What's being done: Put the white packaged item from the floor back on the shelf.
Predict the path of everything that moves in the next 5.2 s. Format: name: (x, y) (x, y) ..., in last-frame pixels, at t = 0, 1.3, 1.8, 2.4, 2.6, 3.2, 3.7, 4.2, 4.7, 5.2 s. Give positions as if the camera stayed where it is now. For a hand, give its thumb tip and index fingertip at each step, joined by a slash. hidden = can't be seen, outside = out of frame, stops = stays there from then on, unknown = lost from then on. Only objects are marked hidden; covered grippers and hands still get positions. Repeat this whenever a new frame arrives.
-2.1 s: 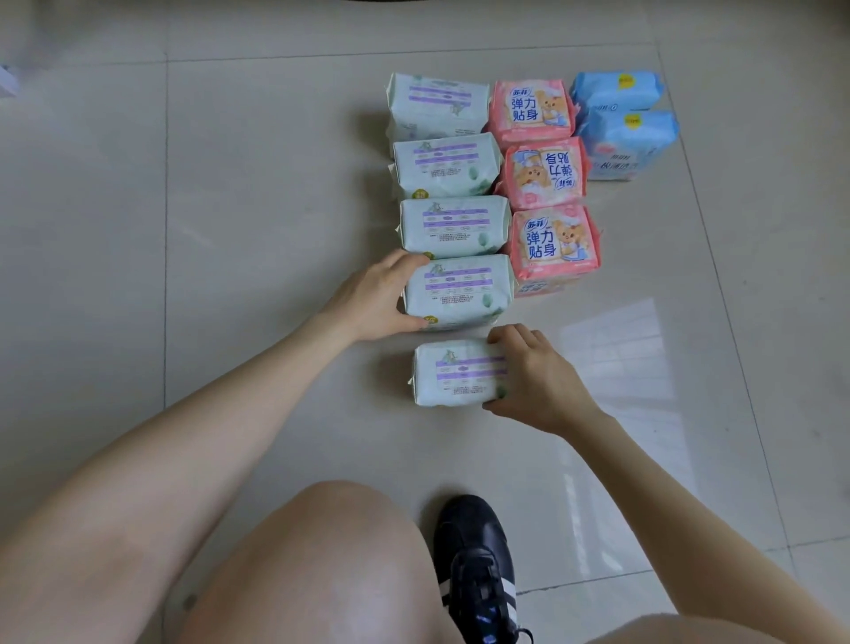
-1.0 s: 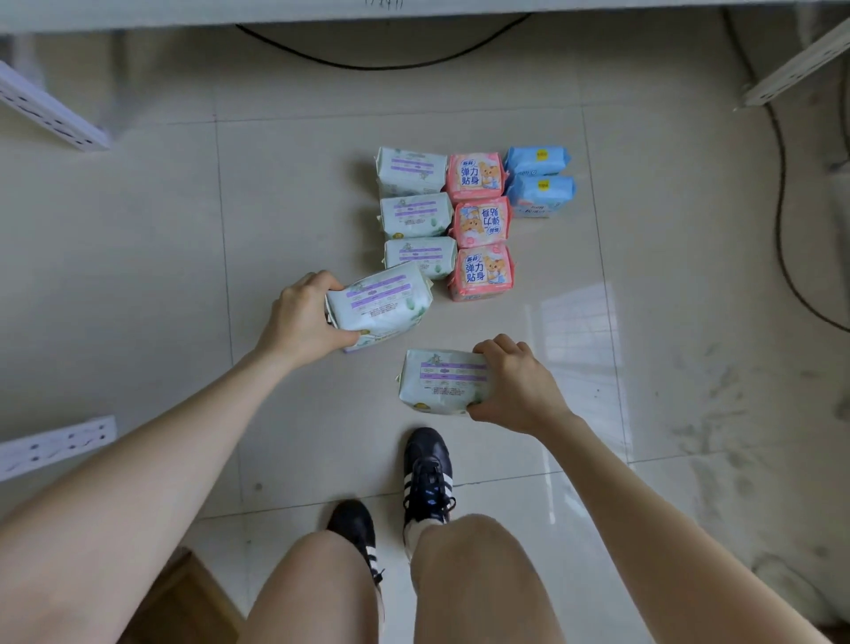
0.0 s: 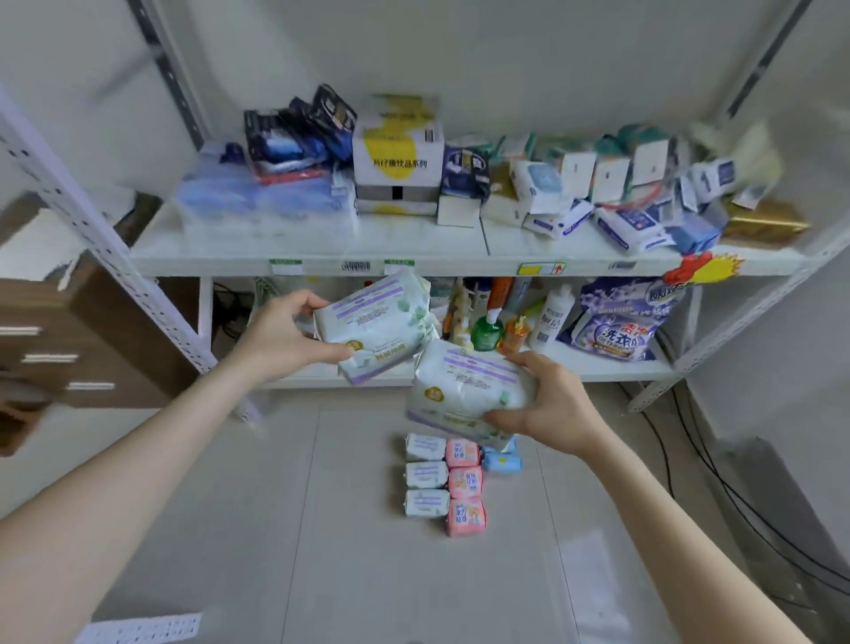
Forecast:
white and purple pad pack: (376, 327) hidden hidden outside outside outside outside stops
white and purple pad pack: (469, 393) outside outside outside outside outside outside outside outside outside
left hand: (350, 355)/(333, 320) outside outside outside outside outside outside outside outside outside
right hand: (485, 418)/(500, 362) outside outside outside outside outside outside outside outside outside

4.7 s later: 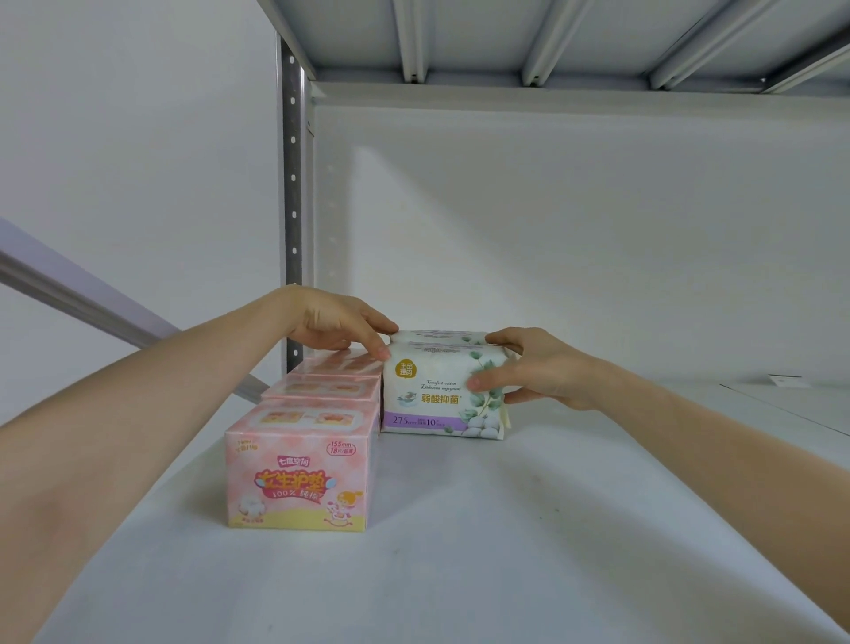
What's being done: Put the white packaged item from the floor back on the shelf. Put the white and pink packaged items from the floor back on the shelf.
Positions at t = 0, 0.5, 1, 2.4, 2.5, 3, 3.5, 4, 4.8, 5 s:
left hand: (380, 367)/(392, 338) (388, 362)/(386, 332) (407, 365)/(395, 295) unknown
right hand: (469, 389)/(476, 348) (464, 379)/(495, 329) (503, 393)/(519, 322) unknown

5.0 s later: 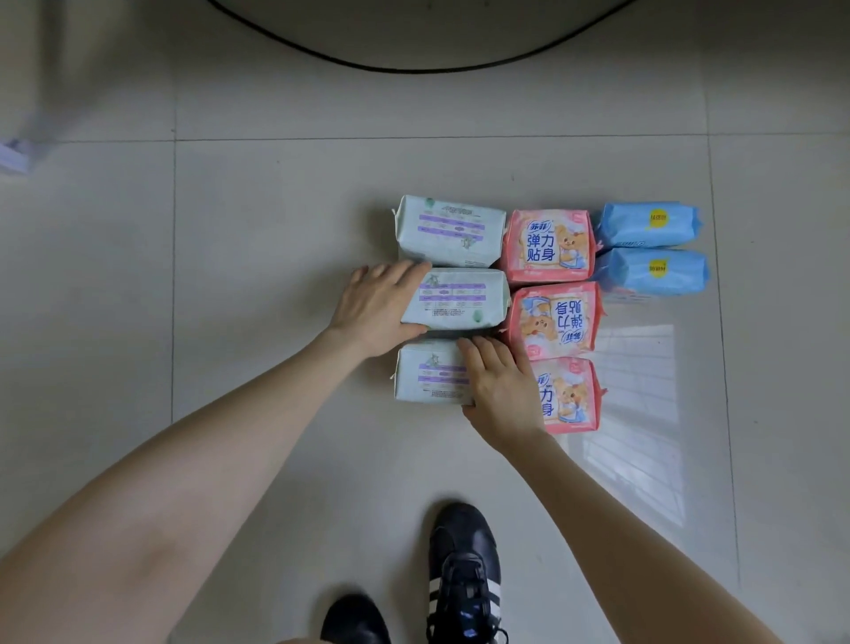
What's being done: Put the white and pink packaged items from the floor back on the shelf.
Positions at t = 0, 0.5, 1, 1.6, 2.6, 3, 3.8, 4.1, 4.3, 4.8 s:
white and purple pad pack: (454, 299) (431, 310) (379, 290) hidden hidden hidden hidden hidden hidden hidden
white and purple pad pack: (441, 370) (436, 405) (468, 439) hidden hidden hidden hidden hidden hidden hidden
left hand: (425, 327)/(422, 260) (397, 335)/(393, 283) (328, 347)/(315, 262) unknown
right hand: (477, 404)/(471, 349) (482, 448)/(469, 390) (537, 477)/(515, 378) unknown

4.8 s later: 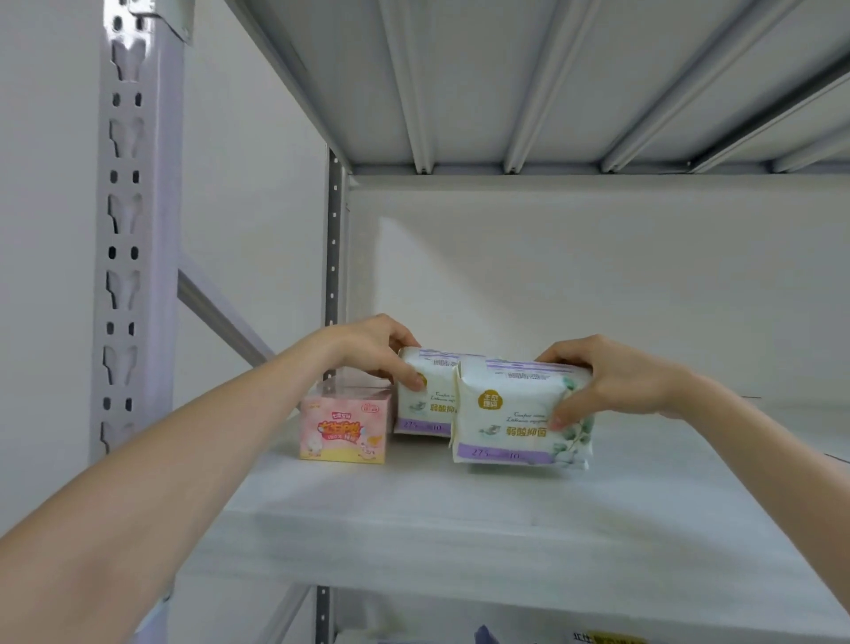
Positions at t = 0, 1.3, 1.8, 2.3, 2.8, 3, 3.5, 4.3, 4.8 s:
white and purple pad pack: (438, 392) (443, 368) (443, 368) hidden hidden hidden hidden hidden hidden
white and purple pad pack: (523, 412) (449, 420) stops
left hand: (420, 387)/(422, 362) (388, 414)/(406, 379) (397, 406)/(389, 347) (401, 438)/(385, 371) outside/(470, 597) outside unknown
right hand: (553, 426)/(532, 381) (467, 428)/(485, 375) (463, 422)/(502, 359) (494, 457)/(513, 386) outside/(645, 629) outside unknown

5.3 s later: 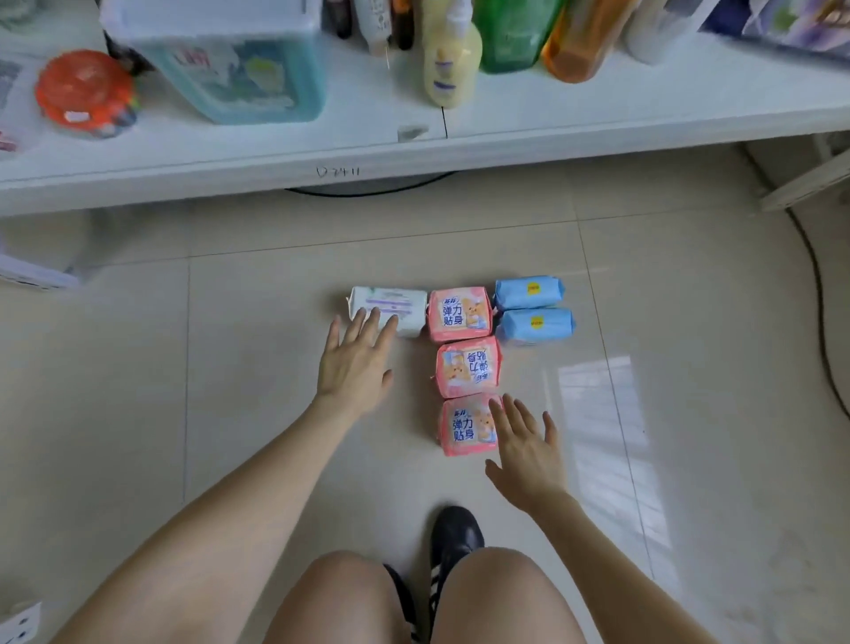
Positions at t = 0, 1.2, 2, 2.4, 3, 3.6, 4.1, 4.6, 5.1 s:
white and purple pad pack: (388, 309) (387, 351) (277, 329) hidden hidden hidden hidden hidden hidden
pink pad pack with bear: (470, 425) (474, 446) (592, 515) hidden hidden hidden hidden hidden hidden
left hand: (388, 365)/(390, 310) (378, 376)/(369, 336) (250, 418)/(221, 292) unknown
right hand: (483, 451)/(495, 391) (482, 478)/(495, 425) (546, 550)/(583, 359) unknown

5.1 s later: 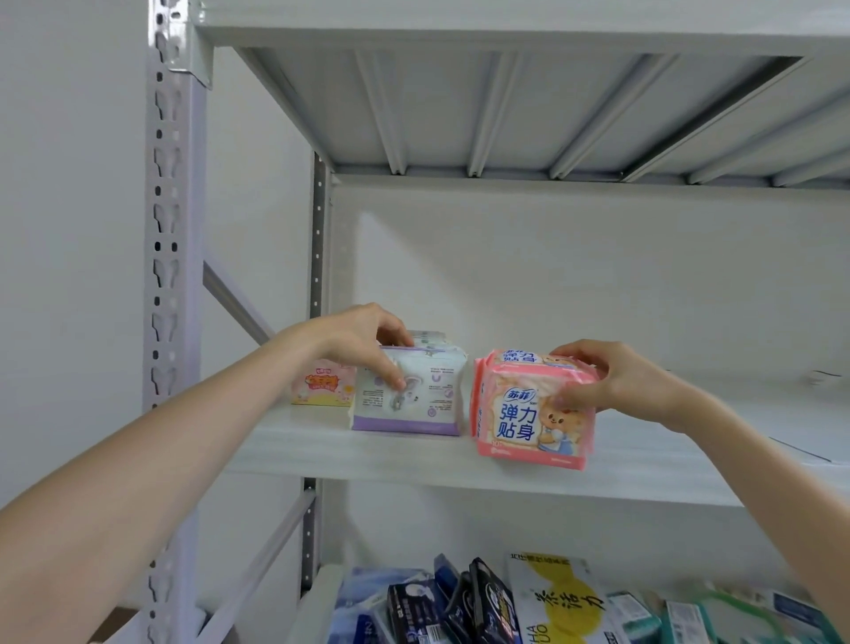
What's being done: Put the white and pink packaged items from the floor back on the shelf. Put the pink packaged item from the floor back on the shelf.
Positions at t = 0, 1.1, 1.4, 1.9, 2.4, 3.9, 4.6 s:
pink pad pack with bear: (535, 408) (527, 340) (511, 339) (487, 359) (483, 368) (499, 369) (499, 369)
left hand: (406, 384)/(414, 347) (494, 324)/(500, 300) (483, 322)/(489, 307) (463, 342)/(465, 328) (460, 352)/(462, 339) (588, 462)/(563, 407) outside
right hand: (550, 404)/(547, 362) (545, 335)/(546, 303) (527, 333)/(526, 308) (500, 351)/(500, 331) (491, 359)/(494, 339) (677, 470)/(664, 417) outside

